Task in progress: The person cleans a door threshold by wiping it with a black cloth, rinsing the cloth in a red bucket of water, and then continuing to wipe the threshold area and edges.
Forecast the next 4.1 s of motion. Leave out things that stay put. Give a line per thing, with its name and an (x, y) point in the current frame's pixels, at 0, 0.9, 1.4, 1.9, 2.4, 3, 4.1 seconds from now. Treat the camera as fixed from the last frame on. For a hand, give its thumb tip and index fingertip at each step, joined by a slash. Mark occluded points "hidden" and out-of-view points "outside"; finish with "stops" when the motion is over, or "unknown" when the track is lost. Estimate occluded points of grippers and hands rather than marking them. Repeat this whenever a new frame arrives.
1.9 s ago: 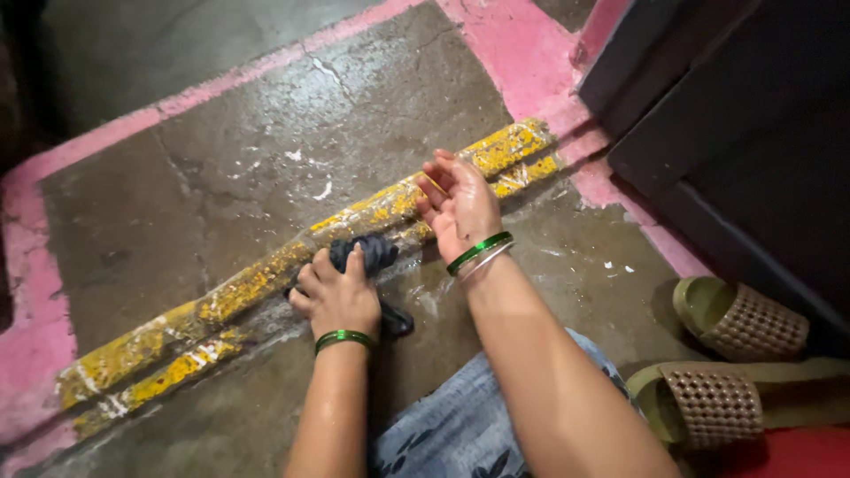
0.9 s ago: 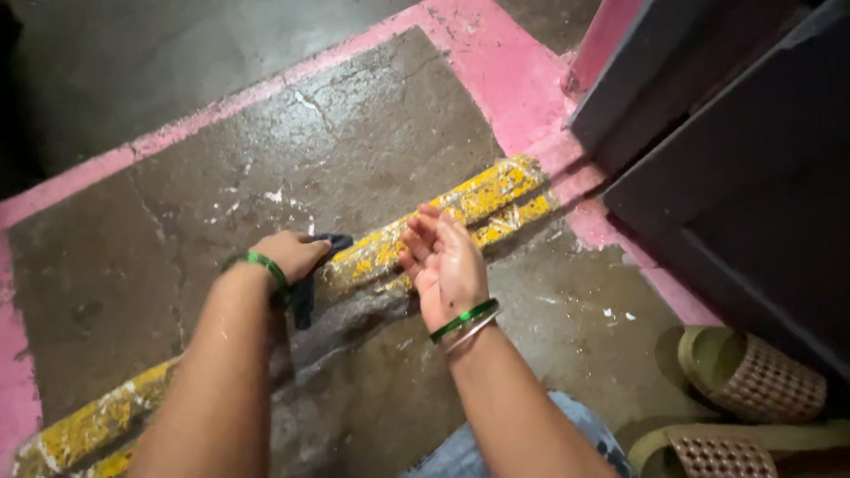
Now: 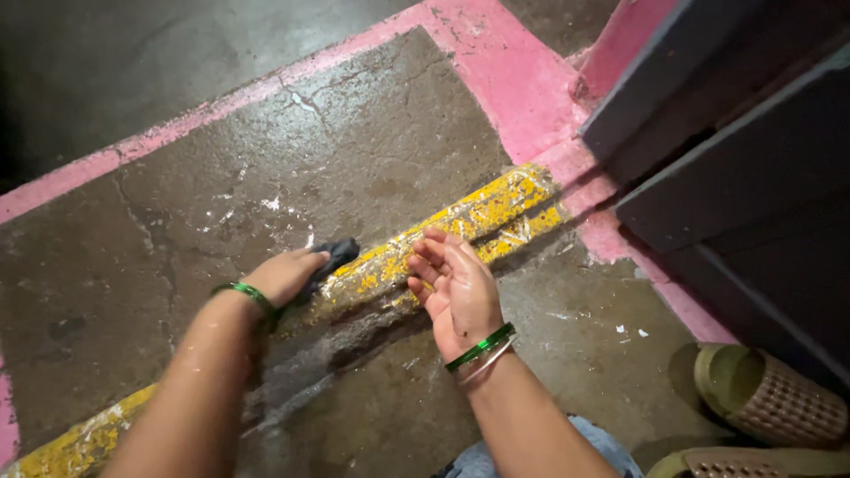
black cloth: (327, 262) (165, 276) (456, 175) (210, 311) (259, 357) (406, 285) (249, 446)
left hand: (327, 254)/(325, 259) (224, 255)/(155, 263) (452, 203)/(460, 171) (192, 338)/(198, 309) (270, 413)/(237, 355) (438, 335)/(450, 306) (275, 476)/(244, 450)
right hand: (447, 247)/(435, 237) (415, 260)/(409, 252) (449, 254)/(450, 245) (453, 246)/(454, 236) (444, 252)/(444, 241) (483, 233)/(486, 227) (474, 238)/(476, 226)

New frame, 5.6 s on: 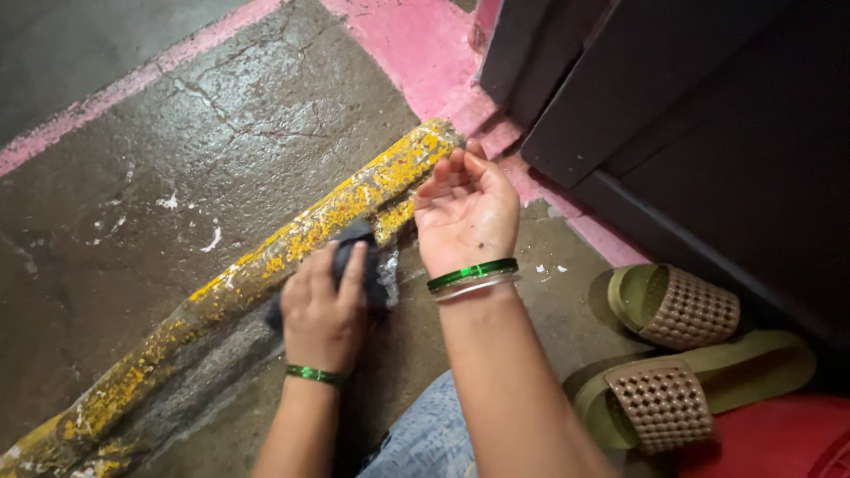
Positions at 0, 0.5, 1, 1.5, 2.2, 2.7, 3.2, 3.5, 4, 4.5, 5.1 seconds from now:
black cloth: (351, 270) (433, 152) (374, 220) (396, 190) (420, 147) (473, 117) (400, 152) (231, 293) outside outside outside
left hand: (358, 283)/(359, 243) (474, 168)/(482, 139) (376, 262)/(380, 214) (399, 222)/(399, 183) (491, 147)/(493, 129) (476, 145)/(466, 92) (413, 185)/(382, 131) (238, 312)/(185, 268) outside outside outside
right hand: (470, 157)/(475, 148) (510, 158)/(516, 148) (492, 159)/(493, 153) (483, 169)/(483, 163) (541, 167)/(542, 161) (532, 167)/(532, 160) (488, 140)/(485, 144) (381, 167)/(379, 161) (291, 238)/(286, 230) (278, 251)/(274, 246) (277, 250)/(275, 248)

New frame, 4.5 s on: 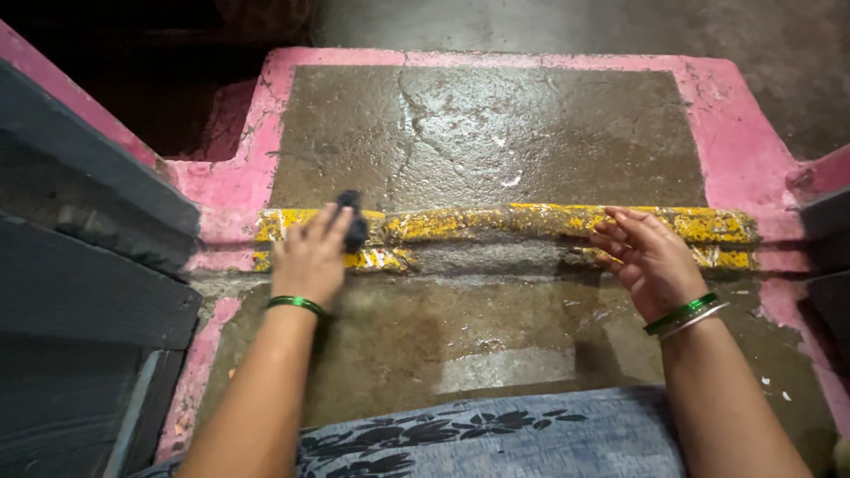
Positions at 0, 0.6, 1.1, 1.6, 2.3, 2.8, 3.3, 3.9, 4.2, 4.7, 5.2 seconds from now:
black cloth: (347, 223) (247, 258) (245, 243) (355, 261) (231, 330) (234, 346) (518, 287) (690, 346) (793, 380) (473, 351) (248, 354)
left hand: (330, 251)/(344, 212) (260, 268)/(234, 262) (262, 249)/(225, 245) (371, 279)/(345, 260) (229, 308)/(211, 285) (293, 338)/(225, 319) (601, 316)/(530, 271) (796, 376)/(821, 351) (747, 381)/(782, 381) (435, 370)/(463, 369) (262, 357)/(283, 330)
right hand: (626, 217)/(613, 212) (628, 216)/(616, 214) (624, 214)/(609, 211) (619, 217)/(610, 215) (628, 214)/(616, 212) (652, 205)/(641, 200) (720, 191)/(709, 183) outside (830, 242)/(824, 234) (713, 225)/(696, 215) (549, 277)/(548, 261)

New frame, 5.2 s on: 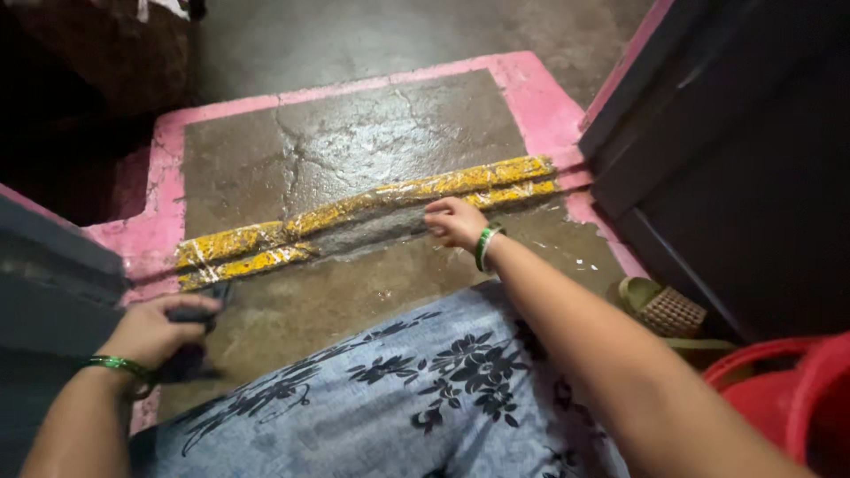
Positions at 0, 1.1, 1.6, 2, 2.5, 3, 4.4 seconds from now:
black cloth: (190, 339) outside outside outside hidden hidden outside
left hand: (203, 339)/(218, 314) outside outside outside outside outside outside
right hand: (425, 219)/(425, 212) outside outside outside outside outside outside

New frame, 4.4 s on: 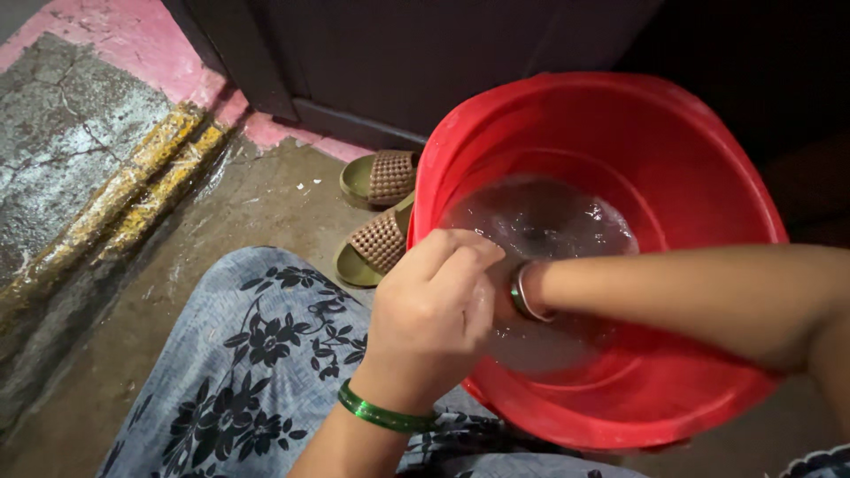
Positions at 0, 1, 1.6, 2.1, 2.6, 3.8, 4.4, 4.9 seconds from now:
black cloth: (537, 244) (503, 224) hidden hidden (525, 308) (537, 297) (602, 195) (532, 180)
left hand: (477, 273)/(495, 253) (473, 276)/(493, 257) (476, 280)/(495, 255) (473, 276)/(492, 255) (475, 270)/(490, 252) (517, 280)/(475, 176) (576, 286)/(565, 235) (541, 160)/(514, 119)
right hand: (494, 310)/(483, 301) (506, 302)/(478, 288) (490, 286)/(475, 280) (516, 332)/(506, 327) (520, 266)/(484, 258) (547, 269)/(522, 248) (665, 147)/(625, 107) (586, 125)/(485, 185)

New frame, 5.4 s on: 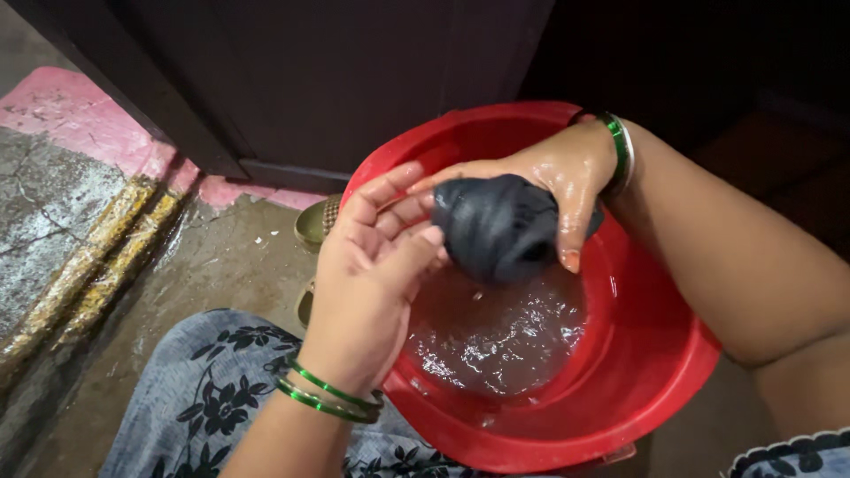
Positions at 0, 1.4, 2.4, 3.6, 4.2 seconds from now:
black cloth: (499, 227) (528, 230) (494, 242) (436, 217) (448, 312)
left hand: (426, 234)/(419, 179) (465, 284)/(445, 274) (452, 246)/(491, 207) (410, 232)/(404, 179) (473, 335)/(493, 301)
right hand: (578, 270)/(426, 191) (597, 254)/(460, 211) (540, 246)/(461, 265) (441, 249)/(426, 221) (485, 373)/(475, 362)

